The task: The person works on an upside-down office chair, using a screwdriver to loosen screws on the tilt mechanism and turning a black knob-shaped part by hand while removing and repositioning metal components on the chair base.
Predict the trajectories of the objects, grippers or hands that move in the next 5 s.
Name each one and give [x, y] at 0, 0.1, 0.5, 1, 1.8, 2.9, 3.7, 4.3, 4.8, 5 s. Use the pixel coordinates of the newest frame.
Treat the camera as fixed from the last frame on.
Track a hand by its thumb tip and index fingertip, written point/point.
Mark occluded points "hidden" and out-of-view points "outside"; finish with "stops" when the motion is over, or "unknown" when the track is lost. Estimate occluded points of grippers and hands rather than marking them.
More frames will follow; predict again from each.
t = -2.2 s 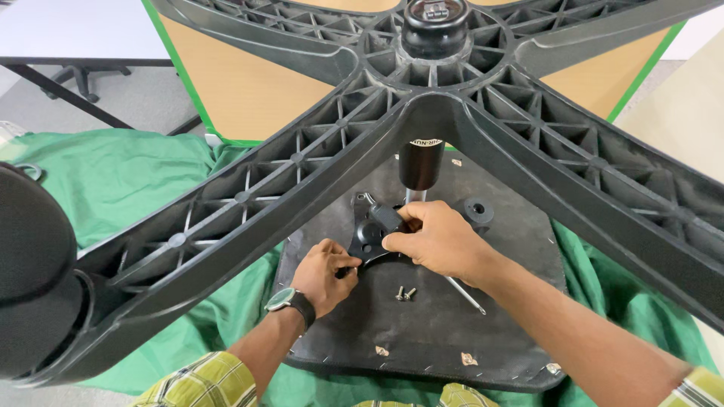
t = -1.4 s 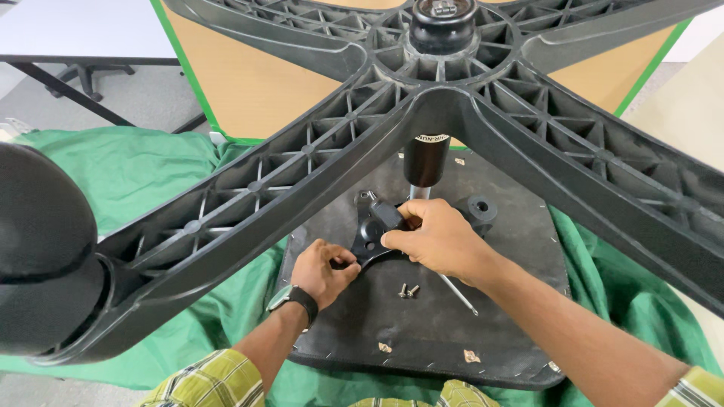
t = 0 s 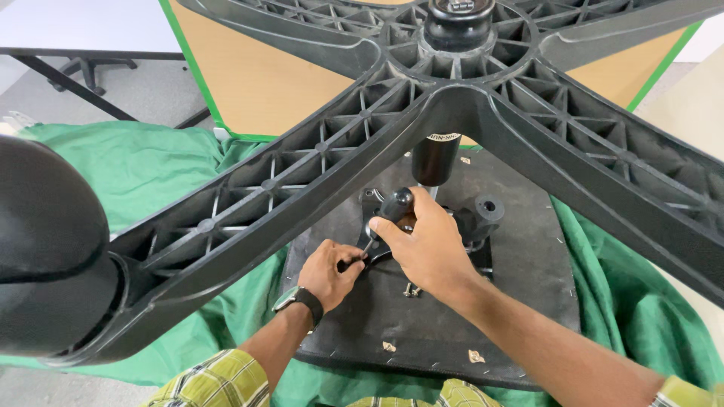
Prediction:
right hand: [377, 223]/[392, 214] [378, 222]/[395, 213] [384, 223]/[401, 213] [379, 221]/[397, 211] [383, 222]/[400, 212] [385, 222]/[402, 209] stops

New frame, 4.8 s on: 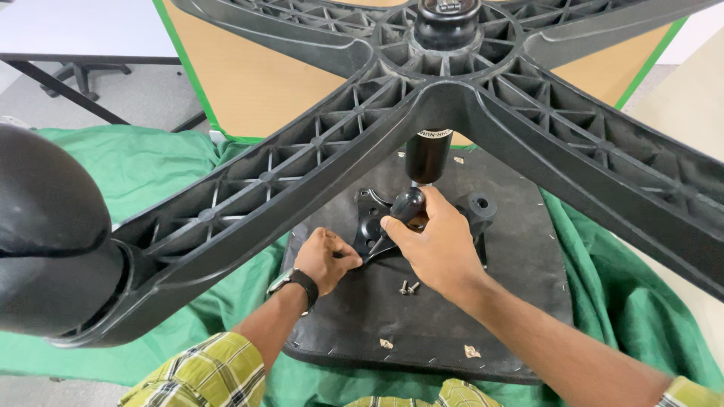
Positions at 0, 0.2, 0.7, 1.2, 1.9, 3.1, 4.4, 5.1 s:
left hand: [358, 262]/[356, 259] [357, 266]/[358, 256] [360, 262]/[356, 248] [357, 264]/[350, 259] [361, 265]/[353, 259] [360, 263]/[359, 254] [358, 262]/[357, 258] [349, 275]/[358, 254]

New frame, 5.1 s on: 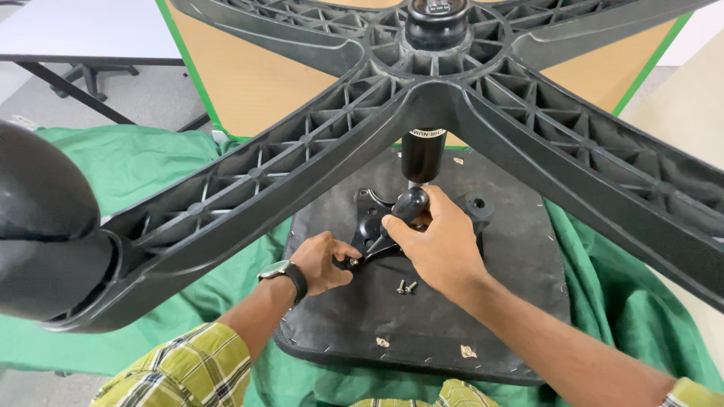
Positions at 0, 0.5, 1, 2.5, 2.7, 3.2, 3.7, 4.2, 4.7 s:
black-handled screwdriver: [397, 217] [387, 221] [390, 224] [411, 235] [408, 247] [419, 270] [417, 277] stops
left hand: [348, 276]/[357, 255] [348, 265]/[352, 260] [351, 272]/[350, 261] [330, 249]/[332, 253] [346, 262]/[339, 255] [358, 281]/[347, 256] [364, 273]/[342, 268] [362, 273]/[342, 267] [360, 281]/[346, 267]
right hand: [390, 224]/[408, 216] [380, 225]/[395, 220] [382, 229]/[397, 223] [396, 234]/[409, 222] [391, 252]/[394, 225] [398, 294]/[380, 261] [400, 300]/[379, 279] [402, 302]/[382, 281] [409, 301]/[391, 284]

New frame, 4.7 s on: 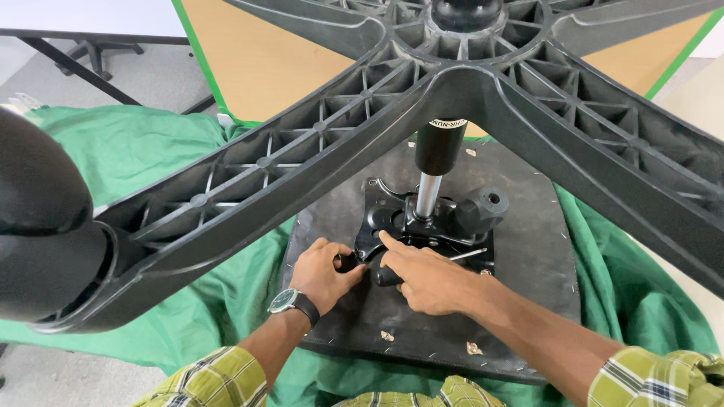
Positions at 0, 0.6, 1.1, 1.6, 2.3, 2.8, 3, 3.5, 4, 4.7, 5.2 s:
black-handled screwdriver: [423, 267] [424, 258] [424, 259] [424, 259] [425, 259] [454, 247] [446, 247] [483, 261] [507, 262] [503, 266] [502, 269]
black metal tilt mechanism: [422, 225] [420, 220] [422, 219] [423, 218] [424, 220] [413, 221] [412, 220] [429, 221] [430, 216] [425, 213] [424, 210]
black five-legged chair base with gas cylinder: [465, 38] [465, 38] [465, 38] [465, 38] [465, 38] [465, 38] [465, 38] [465, 38] [442, 38] [447, 44] [428, 55]
left hand: [362, 270]/[348, 256] [360, 273]/[352, 258] [362, 270]/[351, 255] [358, 263]/[346, 253] [357, 265]/[346, 257] [363, 265]/[347, 242] [363, 266]/[348, 241] [390, 253]/[369, 211] [425, 241]/[405, 206] [394, 260]/[357, 202] [392, 256]/[348, 197]
right hand: [412, 292]/[395, 274] [403, 280]/[388, 257] [404, 283]/[396, 269] [406, 284]/[391, 265] [407, 284]/[386, 261] [417, 248]/[416, 223] [413, 241]/[435, 231] [445, 234]/[471, 239] [459, 238]/[479, 206] [448, 228]/[455, 228] [449, 232]/[460, 213]

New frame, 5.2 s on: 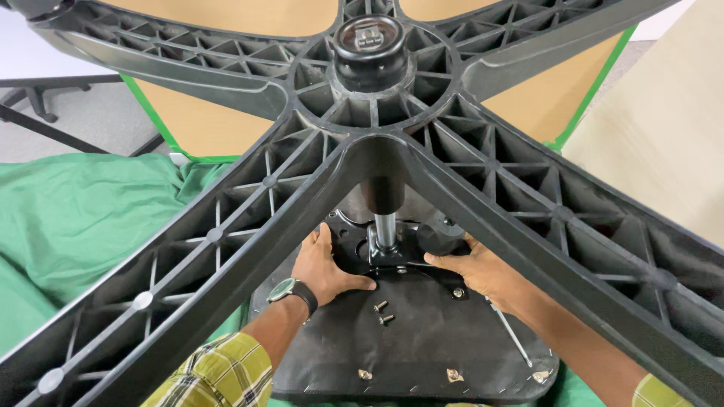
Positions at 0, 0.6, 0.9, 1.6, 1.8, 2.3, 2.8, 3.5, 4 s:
black-handled screwdriver: [486, 292] [481, 290] [486, 317] [385, 268] [381, 269] stops
black metal tilt mechanism: [390, 252] [389, 256] [388, 261] [353, 275] stops
black five-legged chair base with gas cylinder: [371, 98] [377, 93] [390, 96] stops
left hand: [373, 288]/[324, 229] [367, 295]/[322, 229] [318, 262]/[318, 245] [331, 280]/[329, 270] [336, 291]/[332, 283] [346, 300]/[340, 296] [337, 291]/[344, 281] [342, 288]/[334, 287] [336, 290]/[322, 291]
right hand: [428, 259]/[439, 234] [420, 252]/[434, 233] [428, 276]/[448, 284] [357, 255]/[377, 237] [352, 254]/[376, 236] [351, 253]/[375, 232] [351, 257]/[373, 237] [352, 258]/[372, 242] [353, 260]/[373, 243]

